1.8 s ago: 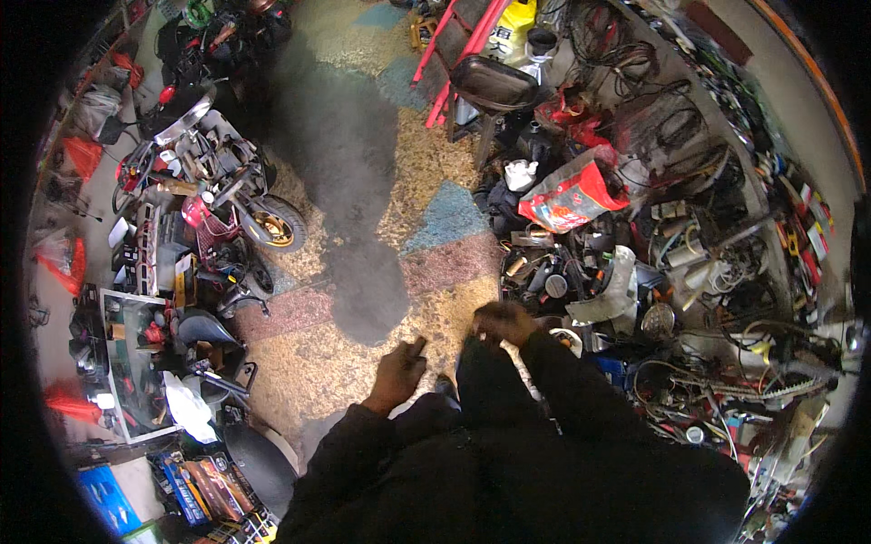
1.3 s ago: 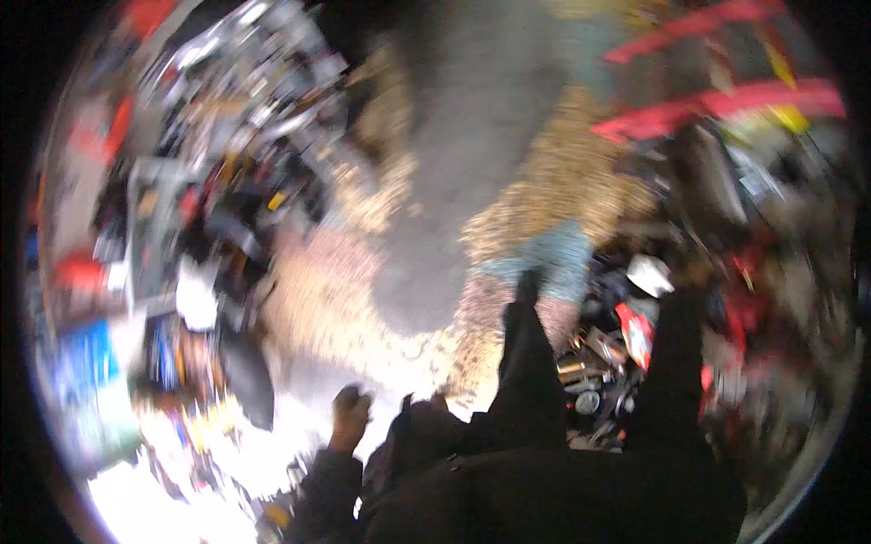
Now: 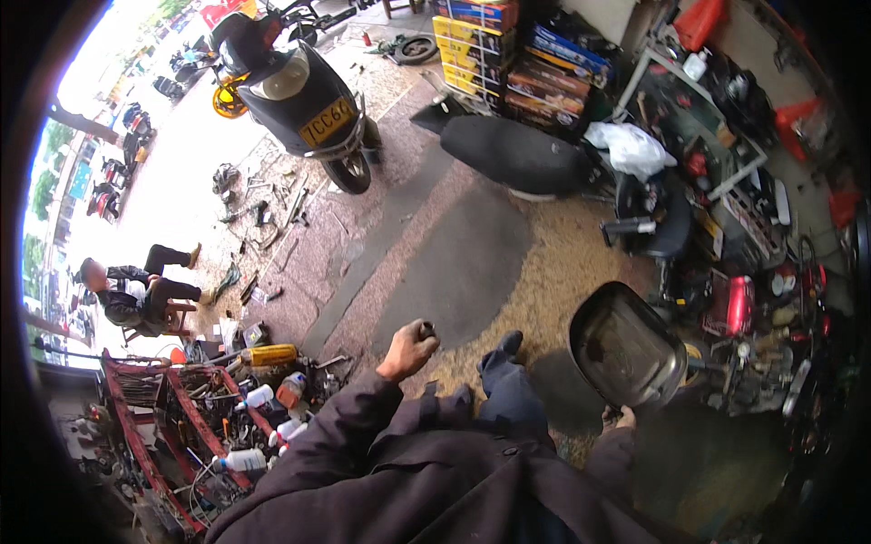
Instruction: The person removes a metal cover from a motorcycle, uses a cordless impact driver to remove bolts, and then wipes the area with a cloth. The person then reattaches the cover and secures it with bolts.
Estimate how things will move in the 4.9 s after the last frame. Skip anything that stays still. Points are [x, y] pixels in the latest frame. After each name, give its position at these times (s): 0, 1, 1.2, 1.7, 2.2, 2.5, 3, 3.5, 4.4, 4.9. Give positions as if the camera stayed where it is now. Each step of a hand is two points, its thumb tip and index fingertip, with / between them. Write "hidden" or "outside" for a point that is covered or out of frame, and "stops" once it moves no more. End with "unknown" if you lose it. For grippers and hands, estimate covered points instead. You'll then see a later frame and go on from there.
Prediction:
rectangular metal drain pan: [626, 348] [425, 67] [408, 53] [373, 35] [345, 31] [339, 40] [339, 67] stops
deep steel socket: [426, 330] [339, 106] [336, 82] [338, 63] [316, 54] [322, 51] [333, 77] [339, 90] [327, 92] [308, 108]
left hand: [434, 340]/[427, 340] [347, 105]/[344, 110] [345, 81]/[344, 83] [344, 61]/[344, 62] [322, 52]/[322, 53] [328, 50]/[327, 50] [337, 75]/[338, 77] [344, 89]/[343, 90] [331, 91]/[331, 93] [312, 108]/[313, 109]
right hand: [625, 405]/[619, 402] [458, 81]/[459, 86] [437, 62]/[438, 66] [399, 37]/[400, 41] [365, 31]/[367, 33] [356, 38]/[360, 40] [351, 58]/[352, 60] [350, 64]/[350, 66] stops

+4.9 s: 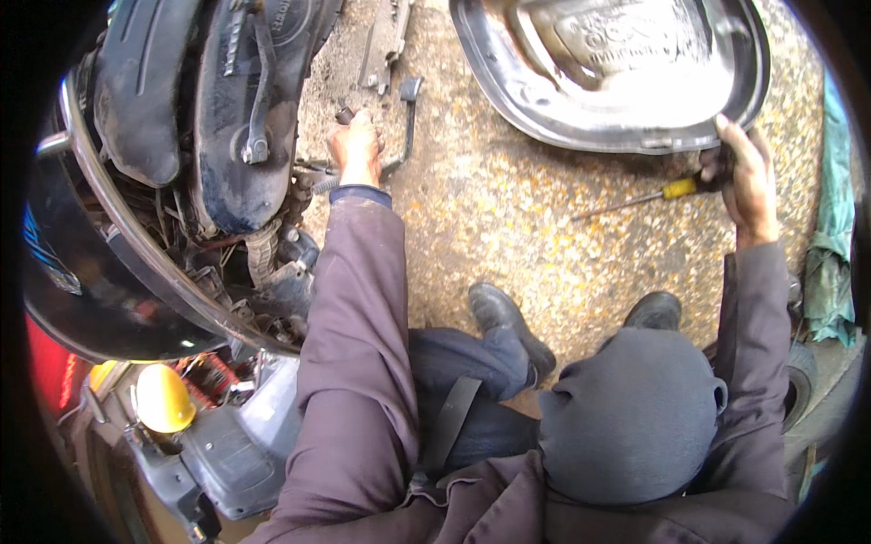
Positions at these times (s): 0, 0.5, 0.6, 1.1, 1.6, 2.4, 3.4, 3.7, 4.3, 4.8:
rectangular metal drain pan: [612, 57] [657, 48] [664, 44] outside [434, 7] [363, 89] [369, 78] [361, 56] stops
deep steel socket: [346, 117] [397, 57] [398, 51] [471, 54] [574, 75] [481, 191] [383, 142] [437, 166] [306, 438] hidden
long gray trim panel: [385, 41] outside outside outside [586, 51] outside stops
left hand: [367, 111]/[369, 117] [401, 62]/[394, 58] [402, 55]/[396, 48] [529, 25]/[522, 10] [604, 107]/[587, 81] [501, 183]/[499, 188] [356, 131]/[367, 136] [397, 144]/[408, 153] [329, 444]/[343, 470] unknown
right hand: [723, 120]/[714, 120] [773, 177]/[760, 178] [780, 182]/[767, 178] [815, 131]/[801, 136] outside [365, 105]/[382, 117] [562, 148]/[565, 150] [627, 135]/[625, 137] outside unknown

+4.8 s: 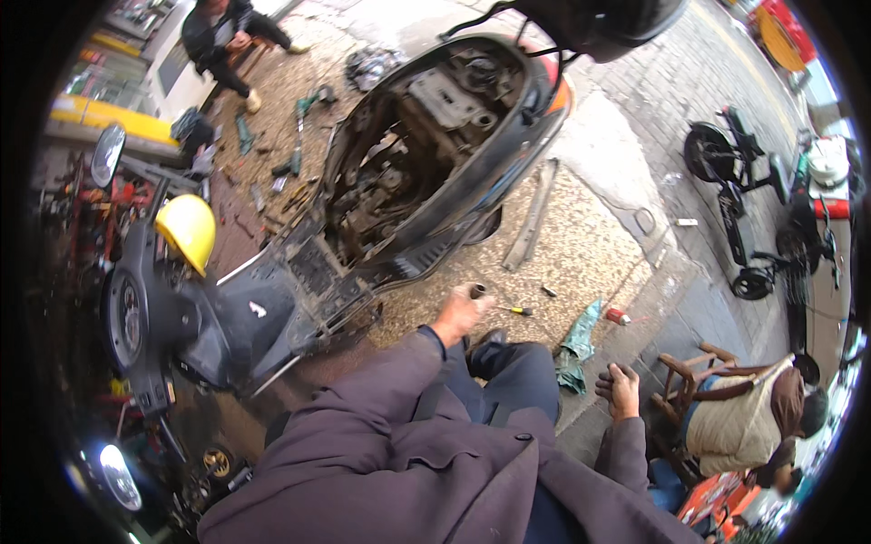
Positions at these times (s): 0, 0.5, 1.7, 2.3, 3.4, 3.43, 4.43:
deep steel socket: [478, 291] [469, 219] hidden hidden [351, 50] [349, 52] [356, 56]
teal cordless impact driver: [316, 99] [316, 99] [316, 99] [316, 99] [316, 99] [316, 99] [305, 67]
left hand: [492, 298]/[488, 300] [483, 227]/[474, 231] [602, 140]/[605, 143] [617, 76]/[623, 76] [345, 46]/[350, 45] [342, 48]/[347, 47] [350, 54]/[353, 52]
right hand: [613, 363]/[607, 365] [680, 257]/[674, 262] outside/[606, 3] outside [311, 87]/[315, 88] [310, 93]/[312, 93] [311, 68]/[313, 68]

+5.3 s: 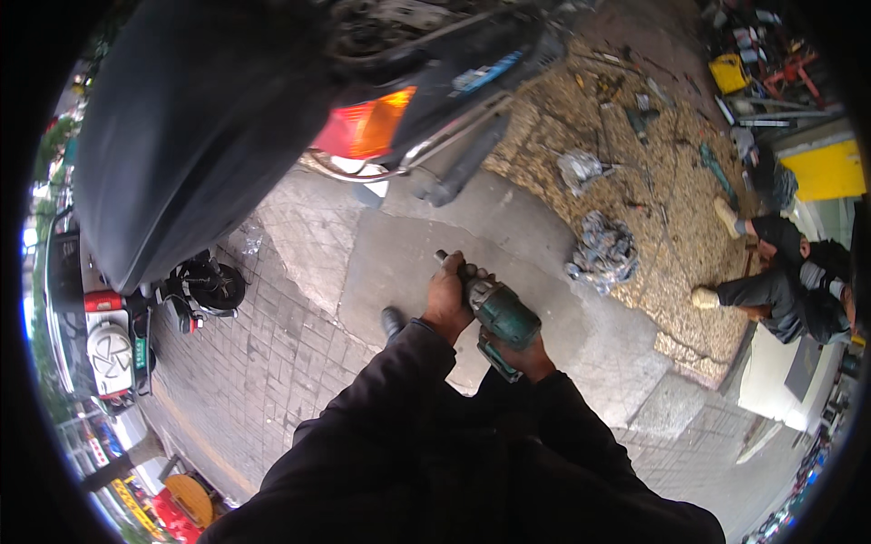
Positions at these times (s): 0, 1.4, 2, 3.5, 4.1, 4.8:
deep steel socket: [446, 260] [244, 145] [276, 48] [390, 11] [427, 63] [426, 66]
teal cordless impact driver: [501, 321] [227, 186] [251, 78] [367, 4] [414, 54] [417, 55]
left hand: [459, 252]/[464, 261] [236, 150]/[240, 159] [274, 55]/[274, 61] [383, 8]/[377, 12] [443, 60]/[441, 66] [474, 66]/[478, 71]
right hand: [482, 336]/[485, 317] [234, 207]/[246, 182] [247, 86]/[262, 72] outside/[374, 5] [423, 46]/[428, 53] [425, 48]/[429, 56]

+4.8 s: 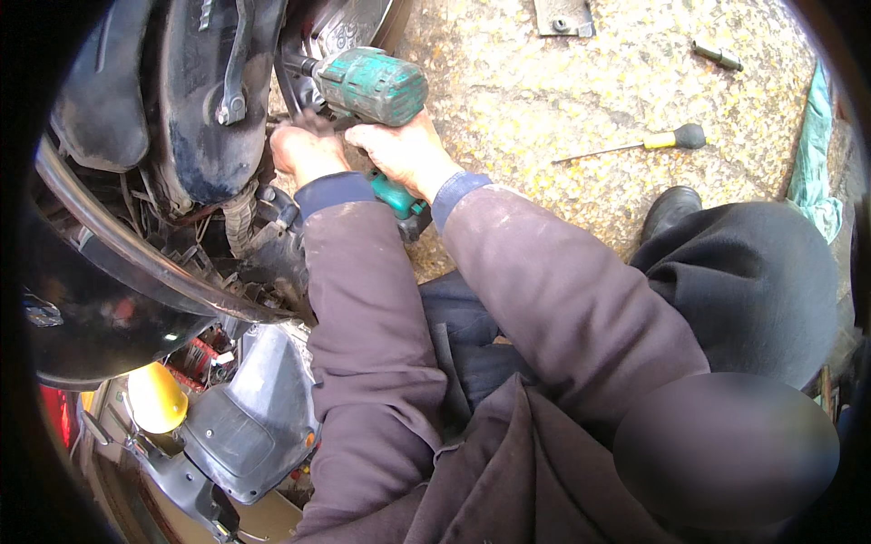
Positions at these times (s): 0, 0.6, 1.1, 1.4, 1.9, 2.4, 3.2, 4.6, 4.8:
rectangular metal drain pan: [338, 30] [348, 5] [356, 9] stops
deep steel socket: [299, 64] [332, 2] [311, 60] [292, 63] [292, 68] [288, 64] [293, 54] [283, 79] [285, 77]
teal cordless impact driver: [374, 103] [454, 49] [406, 81] [379, 73] [370, 73] [365, 67] [373, 58] [349, 76] [337, 81]
left hand: [280, 123]/[289, 118] [377, 21]/[406, 16] [295, 74]/[304, 63] [261, 83]/[263, 63] [265, 90]/[267, 69] [255, 88]/[255, 63] [255, 84]/[257, 56] [270, 87]/[285, 64] [270, 92]/[280, 71]
right hand: [356, 132]/[354, 110] [416, 87]/[414, 89] [380, 115]/[385, 120] [357, 109]/[360, 115] [350, 110]/[350, 112] [341, 104]/[344, 107] [350, 94]/[356, 99] [327, 113]/[331, 120] [319, 111]/[322, 110]

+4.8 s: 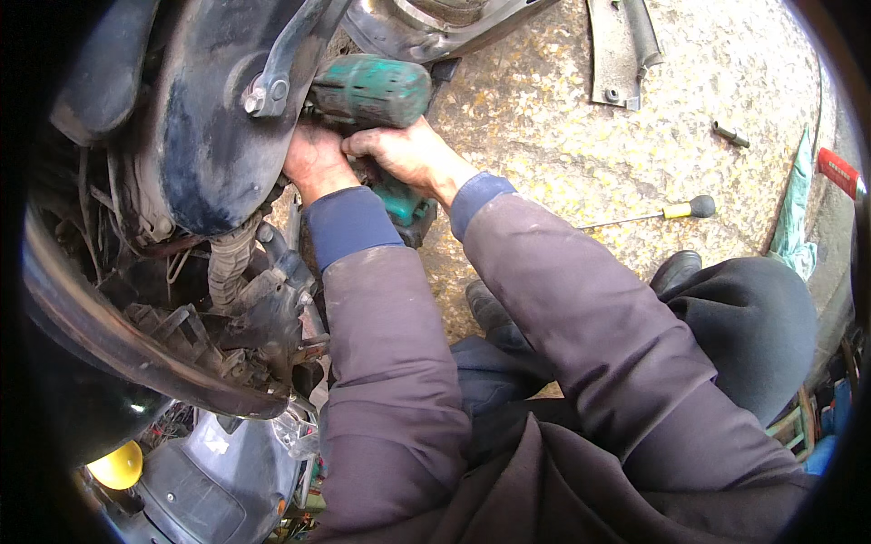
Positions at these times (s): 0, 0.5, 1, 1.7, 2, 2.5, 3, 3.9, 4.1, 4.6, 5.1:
rectangular metal drain pan: [442, 20] [442, 20] [442, 20] [442, 20] [442, 20] [442, 20] [442, 20] [442, 20] [442, 20] [457, 11] [399, 60]
deep steel socket: [315, 85] [318, 82] [348, 122] [320, 127] [286, 109] [299, 109] [307, 109] [387, 129] [474, 179] [475, 227] [475, 227]
teal cordless impact driver: [376, 106] [418, 117] [480, 184] [440, 175] [385, 139] [378, 150] [384, 147] [509, 182] [556, 198] [542, 209] [542, 209]
left hand: [276, 104]/[291, 83] [301, 96]/[324, 65] [356, 109]/[372, 102] [343, 123]/[363, 110] [292, 104]/[312, 92] [279, 117]/[302, 92] [291, 104]/[304, 82] [404, 130]/[426, 125] [453, 175]/[469, 177] [430, 180]/[434, 183] [300, 120]/[316, 108]
right hand: [347, 138]/[350, 137] [385, 154]/[385, 160] [451, 226]/[431, 208] [416, 219]/[402, 195] [360, 183]/[347, 160] [341, 189]/[342, 181] [350, 188]/[349, 181] [483, 208]/[473, 190] [539, 220]/[534, 200] outside [452, 22]/[467, 24]

